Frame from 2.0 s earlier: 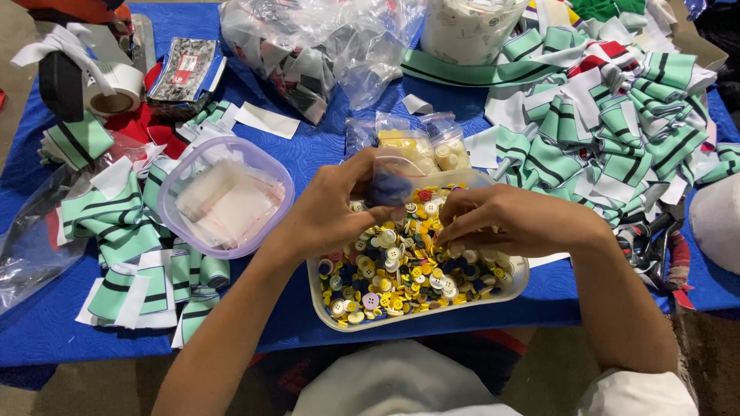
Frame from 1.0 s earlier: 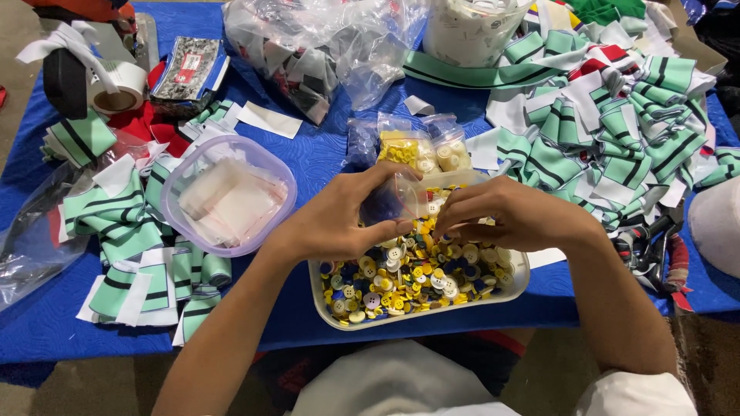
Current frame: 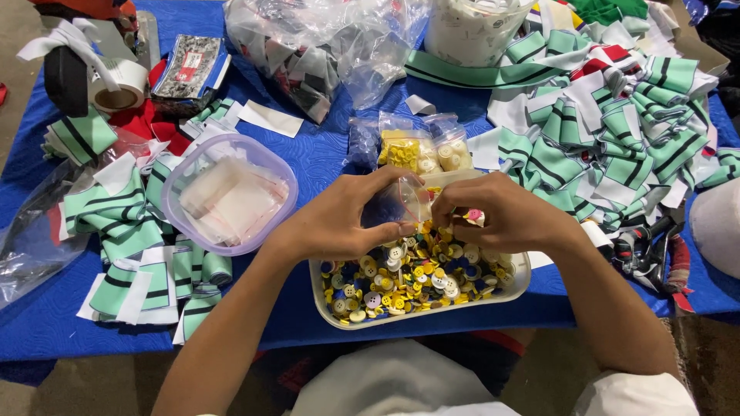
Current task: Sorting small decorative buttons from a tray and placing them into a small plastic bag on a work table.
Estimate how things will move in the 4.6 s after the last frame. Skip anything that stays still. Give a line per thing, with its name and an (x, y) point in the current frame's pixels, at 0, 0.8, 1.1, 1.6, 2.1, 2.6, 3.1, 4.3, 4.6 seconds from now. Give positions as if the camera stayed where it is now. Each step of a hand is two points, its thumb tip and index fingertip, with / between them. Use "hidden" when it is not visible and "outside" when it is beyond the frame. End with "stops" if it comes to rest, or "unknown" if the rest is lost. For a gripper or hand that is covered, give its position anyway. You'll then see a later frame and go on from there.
left hand: (410, 226)/(423, 180) (411, 232)/(402, 211) (416, 230)/(425, 190) (411, 231)/(418, 192) (409, 231)/(416, 187) (408, 220)/(412, 193) (410, 220)/(407, 200) (420, 234)/(427, 190) (410, 235)/(423, 198)
right hand: (450, 229)/(438, 227) (440, 208)/(429, 200) (430, 213)/(423, 209) (459, 202)/(438, 165) (472, 281)/(441, 250) (456, 254)/(438, 253) (457, 245)/(440, 248) (431, 222)/(418, 210) (440, 213)/(432, 208)

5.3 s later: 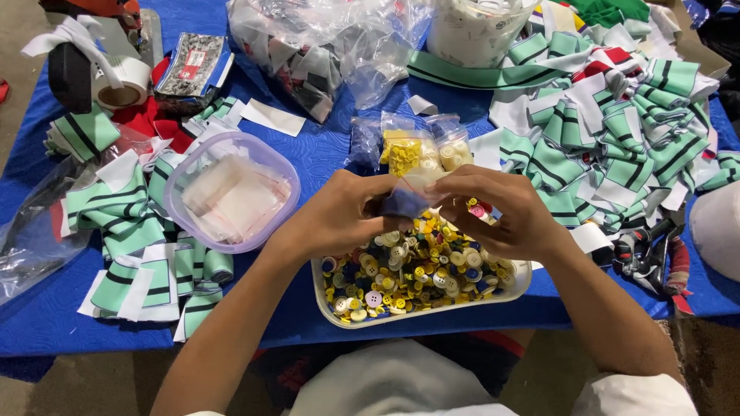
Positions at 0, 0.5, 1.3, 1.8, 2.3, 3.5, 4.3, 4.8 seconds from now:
small clear zip bag of blue buttons: (408, 198) (398, 185) (401, 188) (410, 210) (402, 204) (385, 181) (384, 184) (385, 188)
left hand: (412, 227)/(419, 206) (397, 211)/(416, 180) (415, 215)/(409, 192) (411, 235)/(422, 211) (413, 224)/(412, 212) (410, 200)/(406, 177) (407, 200)/(403, 182) (410, 208)/(405, 185)
right hand: (447, 209)/(427, 189) (483, 229)/(460, 217) (452, 257)/(443, 261) (448, 200)/(443, 194) (437, 216)/(419, 202) (412, 248)/(382, 250) (420, 242)/(402, 241) (417, 237)/(400, 233)

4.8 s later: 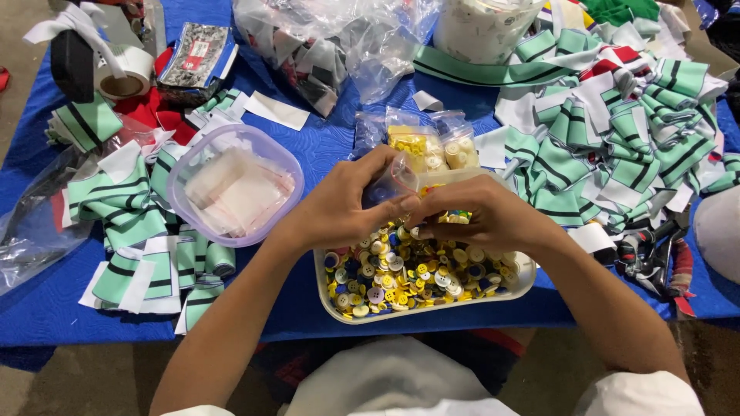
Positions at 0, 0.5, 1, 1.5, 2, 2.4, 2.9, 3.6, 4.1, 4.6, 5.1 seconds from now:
small clear zip bag of blue buttons: (391, 183) (393, 202) (395, 204) (406, 215) (413, 232) (414, 226) (404, 211) (410, 217) (404, 210) (404, 185) (388, 168)
left hand: (417, 203)/(411, 180) (414, 224)/(410, 208) (415, 216)/(416, 207) (403, 221)/(419, 193) (424, 232)/(425, 199) (420, 232)/(425, 194) (406, 221)/(409, 188) (414, 221)/(424, 188) (421, 236)/(408, 194) (420, 220)/(421, 194) (414, 188)/(405, 166)
right hand: (422, 233)/(405, 228) (435, 216)/(417, 212) (429, 221)/(426, 209) (430, 214)/(425, 205) (433, 221)/(426, 208) (432, 212)/(425, 198) (445, 192)/(426, 178) (434, 201)/(421, 196) (427, 222)/(412, 210) (447, 190)/(440, 164) (420, 245)/(389, 244)

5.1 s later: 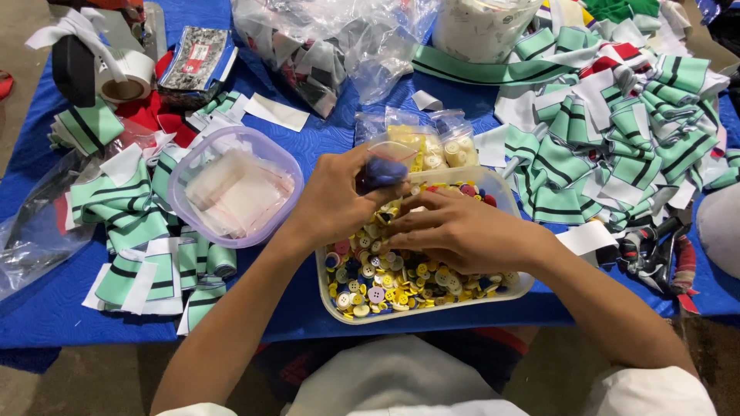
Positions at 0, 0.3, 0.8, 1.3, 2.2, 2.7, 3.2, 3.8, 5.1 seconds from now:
small clear zip bag of blue buttons: (385, 169) (394, 175) (393, 179) (403, 189) (393, 166) (397, 181) (405, 198) (406, 191) (394, 176)
left hand: (411, 189)/(402, 166) (418, 195)/(416, 171) (412, 201)/(393, 186) (415, 216)/(413, 184) (413, 199)/(406, 147) (411, 199)/(412, 172) (420, 223)/(408, 201) (416, 217)/(420, 193) (411, 199)/(404, 178)
right hand: (419, 245)/(388, 244) (415, 246)/(397, 253) (438, 219)/(426, 221) (445, 194)/(441, 181) (430, 229)/(413, 218) (428, 229)/(421, 220) (435, 195)/(426, 190) (441, 192)/(426, 184) (394, 261)/(386, 254)

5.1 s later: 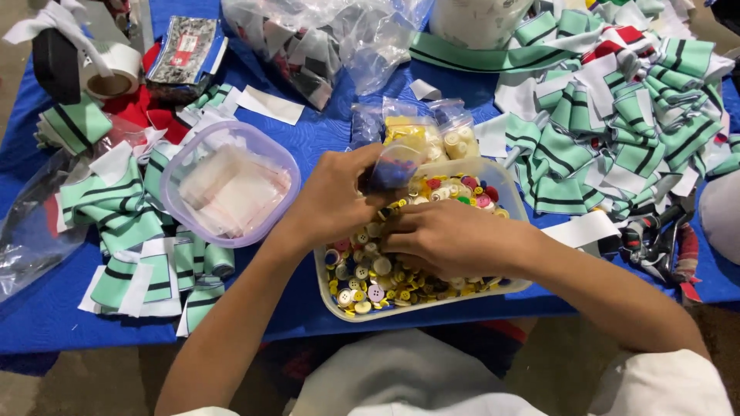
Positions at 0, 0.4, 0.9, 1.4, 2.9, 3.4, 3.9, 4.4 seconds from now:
small clear zip bag of blue buttons: (394, 168) (390, 170) (388, 159) (395, 177) (387, 169) (389, 173) (399, 193) (401, 189)
left hand: (412, 192)/(404, 170) (414, 188)/(407, 178) (408, 182)/(407, 140) (416, 199)/(423, 171) (411, 188)/(409, 157) (411, 184)/(411, 178) (421, 208)/(421, 199) (425, 223)/(429, 190)
right hand: (396, 255)/(388, 247) (412, 243)/(400, 240) (424, 221)/(397, 227) (453, 207)/(446, 216) (410, 252)/(388, 250) (423, 234)/(413, 235) (432, 178)/(421, 176) (433, 179)/(424, 173)

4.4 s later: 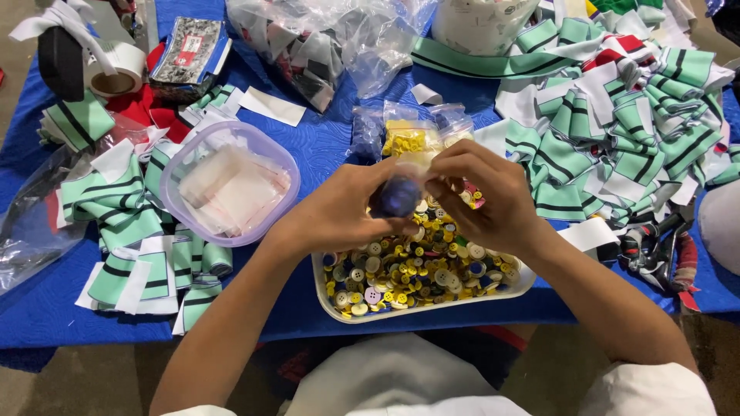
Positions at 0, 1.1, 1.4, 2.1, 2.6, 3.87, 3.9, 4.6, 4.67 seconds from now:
small clear zip bag of blue buttons: (400, 192) (394, 192) (401, 184) (399, 184) (400, 183) (390, 161) stops
left hand: (423, 226)/(428, 193) (407, 211)/(403, 198) (423, 210)/(409, 203) (409, 203)/(417, 197) (406, 200)/(419, 193) (408, 196)/(406, 153) (407, 194)/(404, 151) (405, 192)/(406, 165) (406, 191)/(408, 164)
right hand: (432, 182)/(423, 177) (426, 194)/(415, 188) (435, 186)/(423, 176) (425, 191)/(414, 184) (425, 194)/(411, 179) (414, 264)/(398, 254) (413, 269)/(395, 257) (418, 261)/(399, 250) (419, 252)/(401, 244)

